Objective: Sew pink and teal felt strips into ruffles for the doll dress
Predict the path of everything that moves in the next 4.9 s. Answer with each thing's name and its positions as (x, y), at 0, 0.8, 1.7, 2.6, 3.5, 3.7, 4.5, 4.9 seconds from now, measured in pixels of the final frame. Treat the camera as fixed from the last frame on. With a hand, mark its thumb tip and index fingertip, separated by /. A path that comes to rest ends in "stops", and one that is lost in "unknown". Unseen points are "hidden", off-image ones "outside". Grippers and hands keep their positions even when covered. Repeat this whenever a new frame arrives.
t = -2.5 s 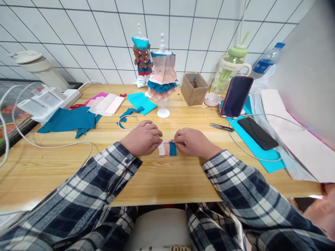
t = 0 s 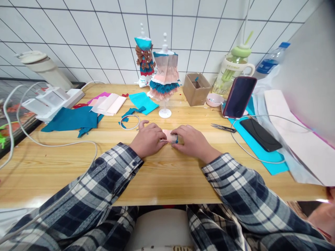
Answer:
pink, white and teal felt strip: (170, 137) (171, 138) (170, 138) (168, 140) (168, 140) (170, 143) stops
left hand: (167, 140)/(164, 142) (166, 139)/(165, 140) (168, 144)/(169, 138) (172, 144)/(172, 135) (170, 136)/(169, 136) (171, 139)/(171, 131) (167, 138)/(167, 139) (166, 142)/(167, 140)
right hand: (173, 144)/(173, 136) (176, 140)/(174, 141) (176, 139)/(174, 138) (176, 140)/(172, 138) (176, 136)/(172, 135) (177, 136)/(174, 136) (177, 138)/(174, 139) (177, 139)/(174, 139)

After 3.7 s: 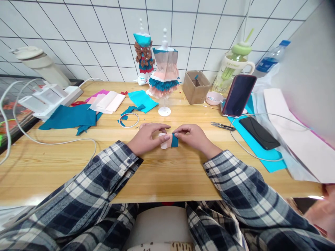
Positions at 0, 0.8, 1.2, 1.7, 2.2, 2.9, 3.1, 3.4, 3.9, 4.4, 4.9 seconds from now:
pink, white and teal felt strip: (169, 141) (171, 143) (170, 143) (169, 143) (169, 146) (169, 149) (167, 147) stops
left hand: (170, 137)/(170, 129) (166, 136)/(166, 137) (165, 140)/(166, 138) (163, 139)/(164, 138) (164, 143)/(164, 144) (170, 143)/(170, 143) (167, 141)/(168, 141) (164, 138)/(165, 139) (164, 139)/(165, 139) (168, 139)/(167, 139) (169, 139)/(168, 140)
right hand: (176, 135)/(173, 135) (176, 137)/(173, 137) (176, 138)/(173, 137) (177, 139)/(173, 138) (177, 142)/(175, 144) (175, 140)/(172, 141) (175, 139)/(172, 138) (195, 128)/(193, 127) (195, 131)/(192, 131) (177, 134)/(174, 136) (172, 137)/(169, 137)

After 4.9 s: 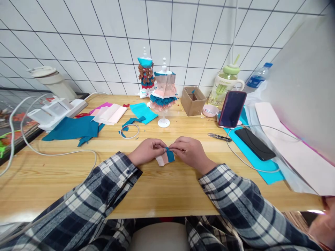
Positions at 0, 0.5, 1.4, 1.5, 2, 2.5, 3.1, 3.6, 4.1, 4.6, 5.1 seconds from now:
pink, white and teal felt strip: (165, 157) (167, 157) (165, 159) (165, 159) (169, 156) (169, 156) (169, 157) (170, 158) (171, 162) (168, 162) (165, 150)
left hand: (169, 151)/(168, 151) (170, 151)/(169, 150) (169, 153)/(168, 154) (168, 153)/(169, 153) (165, 151)/(165, 148) (164, 151)/(163, 152) (164, 152)/(163, 153) (164, 155)/(164, 156) (167, 159)/(167, 154) (170, 157)/(166, 156) (168, 151)/(167, 149)
right hand: (171, 149)/(168, 149) (171, 148)/(170, 147) (170, 152)/(169, 151) (171, 152)/(170, 152) (175, 150)/(175, 150) (175, 151)/(176, 152) (176, 154)/(178, 155) (179, 156)/(180, 158) (174, 157)/(175, 155) (173, 158)/(175, 156) (171, 150)/(174, 152)

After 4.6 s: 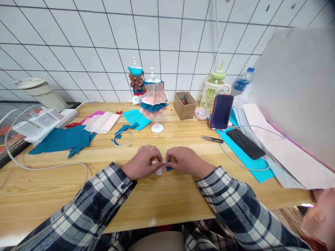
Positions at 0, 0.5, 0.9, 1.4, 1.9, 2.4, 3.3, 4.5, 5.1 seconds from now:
pink, white and teal felt strip: (163, 167) (159, 156) (161, 154) (163, 157) (163, 157) (165, 157) (163, 155) (164, 160) (163, 160)
left hand: (164, 163)/(160, 162) (162, 157)/(161, 154) (160, 154)/(159, 154) (160, 157)/(159, 159) (159, 156)/(159, 156) (161, 157)/(163, 157) (162, 157)/(163, 155) (162, 158)/(163, 158) (161, 159)/(161, 159)
right hand: (168, 163)/(169, 162) (165, 156)/(168, 157) (165, 154)/(165, 154) (168, 159)/(167, 156) (170, 156)/(168, 157) (170, 154)/(168, 156) (170, 154)/(166, 153) (171, 156)/(166, 155) (171, 158)/(169, 157)

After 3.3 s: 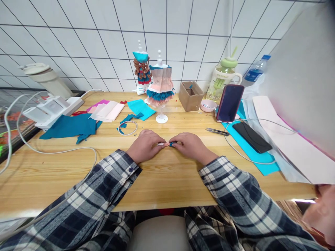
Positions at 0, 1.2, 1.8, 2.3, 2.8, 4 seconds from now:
left hand: (166, 146)/(167, 145) (165, 148)/(167, 148) (164, 148)/(165, 148) (165, 151)/(165, 154) (166, 150)/(164, 151) (167, 148)/(166, 150)
right hand: (174, 144)/(169, 143) (174, 146)/(170, 145) (175, 148)/(172, 147) (178, 152)/(174, 154) (173, 148)/(173, 150) (175, 148)/(172, 149)

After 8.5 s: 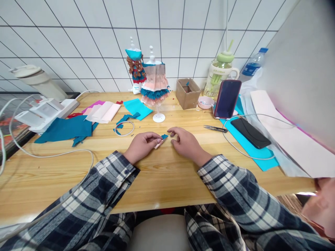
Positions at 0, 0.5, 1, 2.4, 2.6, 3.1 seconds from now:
left hand: (163, 140)/(162, 141) (166, 147)/(164, 139) (164, 144)/(165, 141) stops
right hand: (173, 142)/(168, 133) (166, 142)/(164, 138) (164, 144)/(164, 136) (170, 144)/(166, 142) stops

